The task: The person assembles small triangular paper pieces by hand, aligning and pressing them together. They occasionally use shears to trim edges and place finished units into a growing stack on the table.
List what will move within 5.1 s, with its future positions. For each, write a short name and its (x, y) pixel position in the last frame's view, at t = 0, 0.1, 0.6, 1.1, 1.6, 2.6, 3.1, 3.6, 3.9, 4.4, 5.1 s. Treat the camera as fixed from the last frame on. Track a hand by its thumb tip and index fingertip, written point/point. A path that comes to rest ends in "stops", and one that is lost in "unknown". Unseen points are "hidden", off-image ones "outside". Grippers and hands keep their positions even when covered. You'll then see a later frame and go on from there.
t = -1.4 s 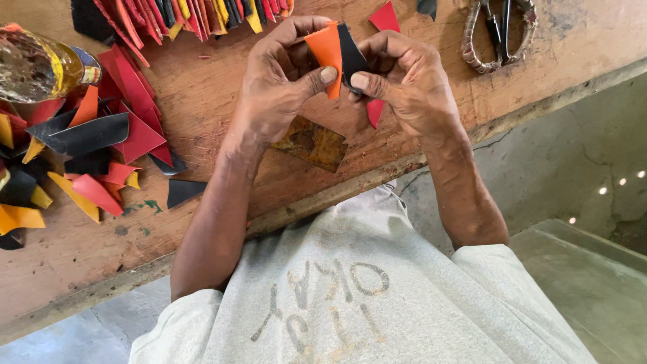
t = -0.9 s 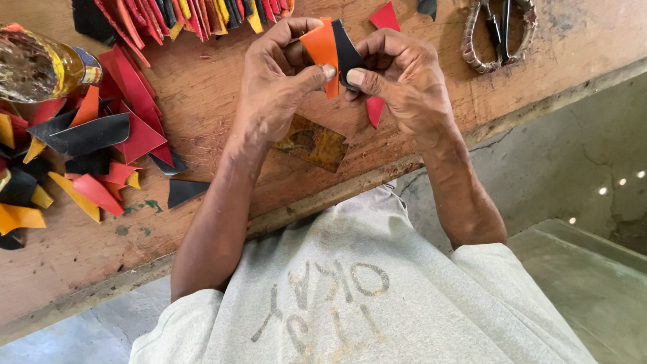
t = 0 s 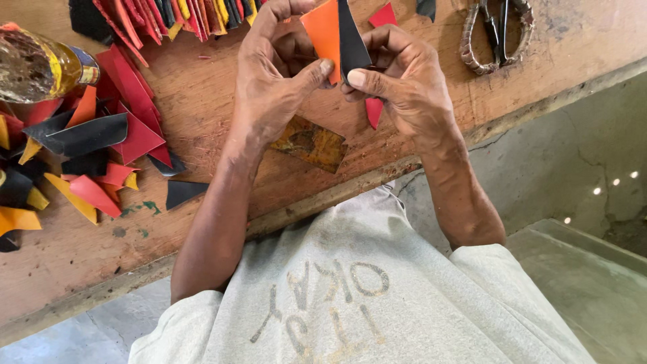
orange and black joined triangular pieces: (337, 38) (339, 37) (338, 33) (335, 30) (336, 26) (336, 40) (336, 65) (342, 79) (344, 66) (333, 58) (335, 81)
left hand: (335, 57)/(316, 11) (337, 61)/(313, 13) (333, 62)/outside (329, 57)/(293, 2) (326, 52)/(301, 13) (333, 59)/(334, 45) (334, 60)/(332, 40) (331, 61)/(331, 48) (333, 57)/(333, 43) (344, 67)/(329, 20) (328, 51)/(323, 27)
right hand: (355, 76)/(356, 48) (353, 76)/(356, 46) (346, 74)/(355, 41) (339, 76)/(351, 40) (352, 67)/(352, 49) (346, 61)/(350, 64) (349, 67)/(352, 67) (356, 66)/(354, 69) (345, 75)/(347, 72) (332, 102)/(336, 88) (338, 90)/(338, 93)

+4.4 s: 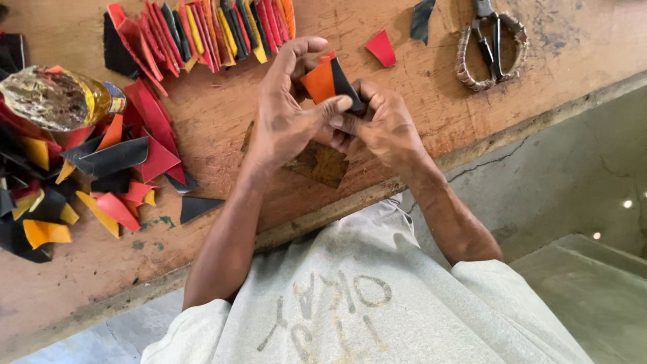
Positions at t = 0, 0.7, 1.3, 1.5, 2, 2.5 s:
orange and black joined triangular pieces: (330, 83) (332, 103) (337, 50) outside outside outside
left hand: (338, 91)/(323, 52) (325, 78)/(319, 57) (276, 50)/(261, 23) (269, 40)/(252, 18) (278, 30)/(263, 7) (289, 30)/(278, 5)
right hand: (330, 122)/(334, 109) (335, 111)/(337, 113) (352, 70)/(351, 67) outside outside outside

